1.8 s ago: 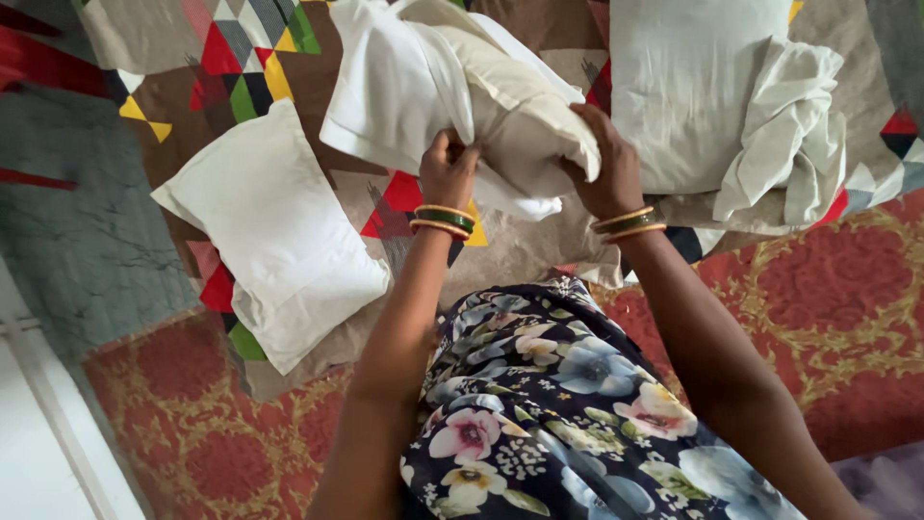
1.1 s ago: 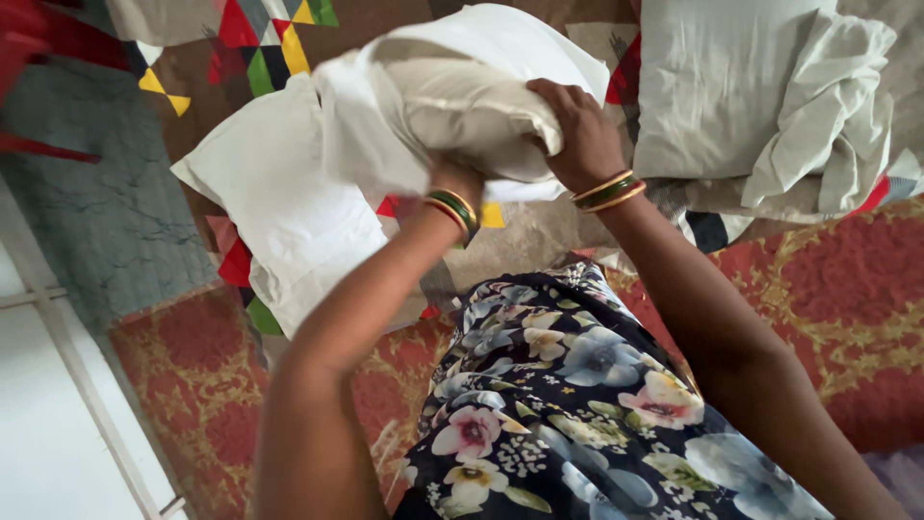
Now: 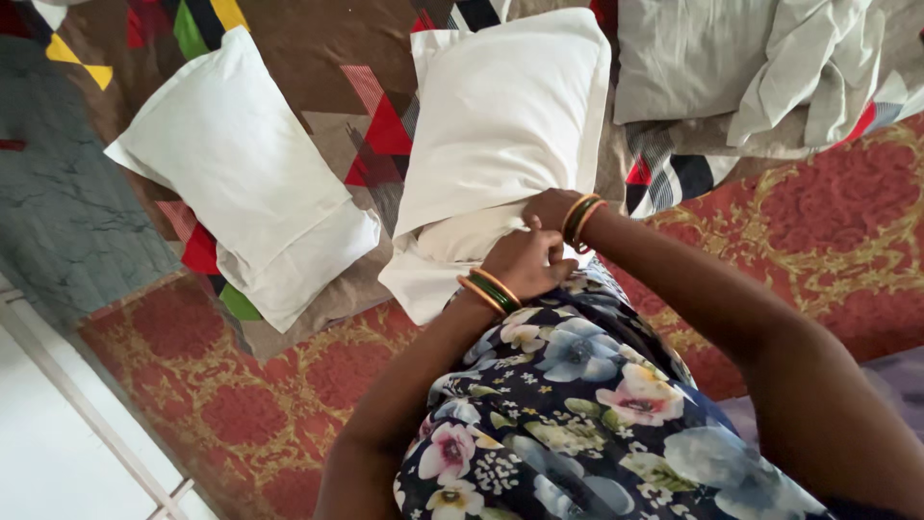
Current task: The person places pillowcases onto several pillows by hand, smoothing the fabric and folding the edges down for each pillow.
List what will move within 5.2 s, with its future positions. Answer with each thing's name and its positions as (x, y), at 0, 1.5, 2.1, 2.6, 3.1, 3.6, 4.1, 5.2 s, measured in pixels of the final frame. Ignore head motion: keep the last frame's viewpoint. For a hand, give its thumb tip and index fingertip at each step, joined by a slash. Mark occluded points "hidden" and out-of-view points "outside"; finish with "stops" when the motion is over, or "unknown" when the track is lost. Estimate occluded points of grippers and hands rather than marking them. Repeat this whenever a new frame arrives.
white pillowcase: (498, 137) (497, 102) (507, 111) (516, 86) (520, 91) (514, 115) (519, 101) (487, 148)
left hand: (572, 269)/(547, 268) (585, 169)/(595, 157) (529, 172)/(526, 178) (542, 160)/(543, 142) (527, 189)/(527, 189) (529, 243)/(534, 234) (501, 201)/(504, 203) (366, 66)/(365, 65)
right hand: (537, 236)/(537, 230) (581, 203)/(622, 147) (613, 184)/(638, 143) (596, 190)/(629, 153) (582, 207)/(602, 176) (559, 149)/(599, 104) (570, 163)/(584, 161) (570, 204)/(560, 181)

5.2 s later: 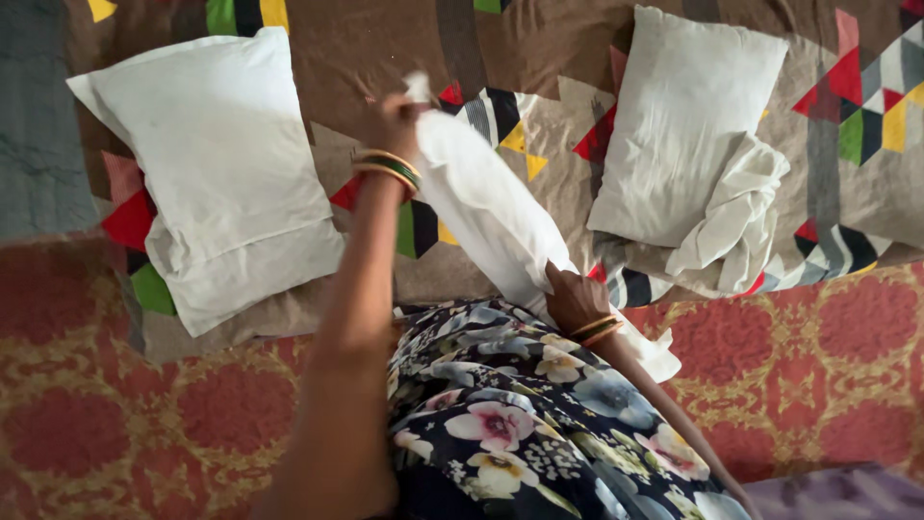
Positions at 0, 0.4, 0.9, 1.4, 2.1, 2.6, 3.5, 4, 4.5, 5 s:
white pillowcase: (498, 217) (492, 243) (503, 253) (503, 261) (514, 197) (659, 154) (519, 198) (504, 231) (508, 230) (522, 225)
left hand: (419, 107)/(416, 105) (446, 87)/(440, 69) (470, 210)/(465, 207) (463, 221)/(460, 224) (570, 250)/(570, 246) (457, 182)/(460, 181) (433, 268)/(405, 261) (415, 263)/(413, 251) (436, 233)/(425, 235) (467, 241)/(460, 232)
right hand: (551, 288)/(547, 265) (550, 299)/(544, 275) (558, 305)/(553, 287) (567, 320)/(557, 296) (597, 256)/(609, 249) (726, 268)/(733, 255) (568, 291)/(576, 285) (565, 293)/(584, 274) (545, 291)/(558, 285) (549, 297)/(556, 292)

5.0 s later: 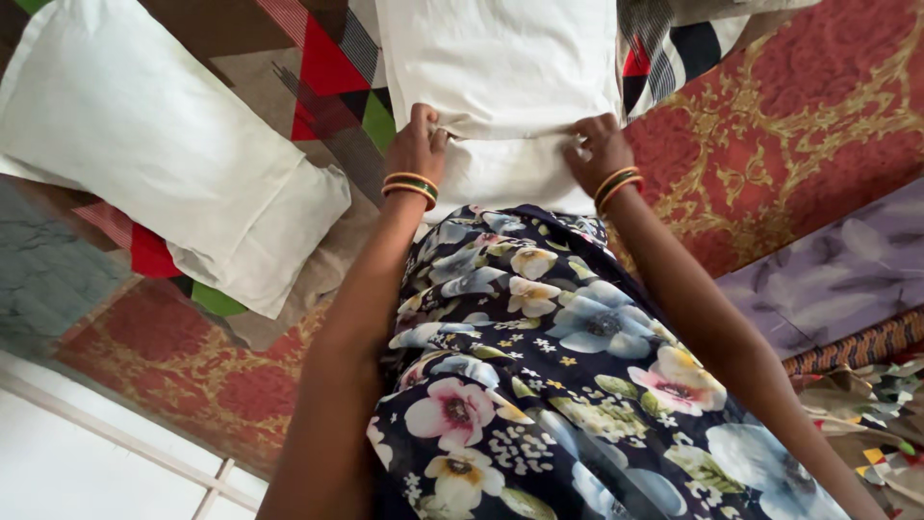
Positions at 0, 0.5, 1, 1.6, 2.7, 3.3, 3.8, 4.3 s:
white pillowcase: (501, 72) (494, 56) (492, 60) (485, 47) (442, 74) (431, 89) (436, 95) (468, 82)
left hand: (442, 126)/(428, 119) (467, 165)/(469, 163) (405, 147)/(401, 153) (437, 175)/(412, 148) (500, 199)/(500, 193) (501, 32)/outside (523, 14)/outside (315, 48)/(287, 57)
right hand: (568, 149)/(575, 139) (549, 165)/(586, 132) (623, 143)/(618, 160) (583, 152)/(594, 152) (586, 115)/(598, 78) (539, 117)/(559, 59) (542, 134)/(557, 75) (559, 130)/(574, 70)

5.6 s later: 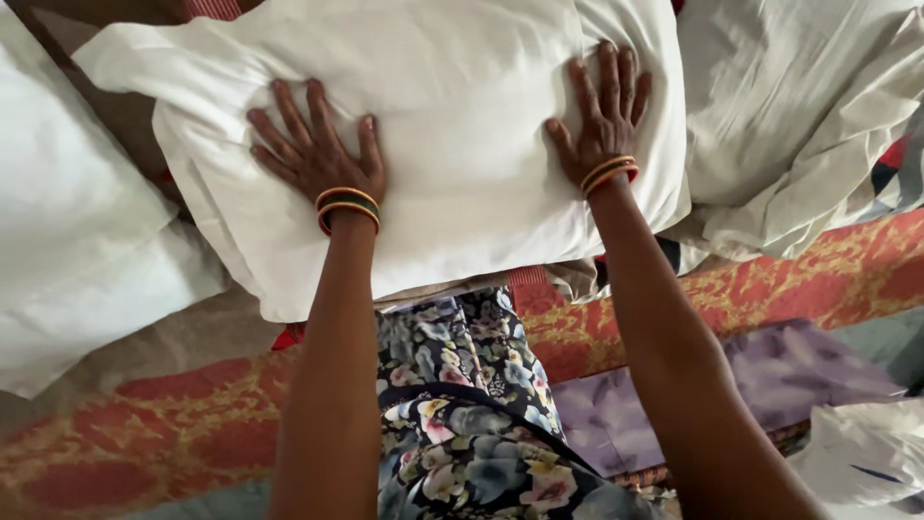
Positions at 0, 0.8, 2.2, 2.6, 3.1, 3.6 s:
white pillowcase: (426, 137) (433, 139) (453, 127) (450, 152) (494, 174) (543, 251)
left hand: (369, 119)/(311, 78) (359, 120)/(297, 83) (258, 167)/(210, 160) (338, 165)/(268, 142) (349, 234)/(288, 205) (454, 344)/(400, 328)
right hand: (541, 122)/(575, 56) (563, 36)/outside (539, 181)/(558, 121) (521, 189)/(541, 136) (663, 214)/(706, 185) (693, 258)/(749, 217)

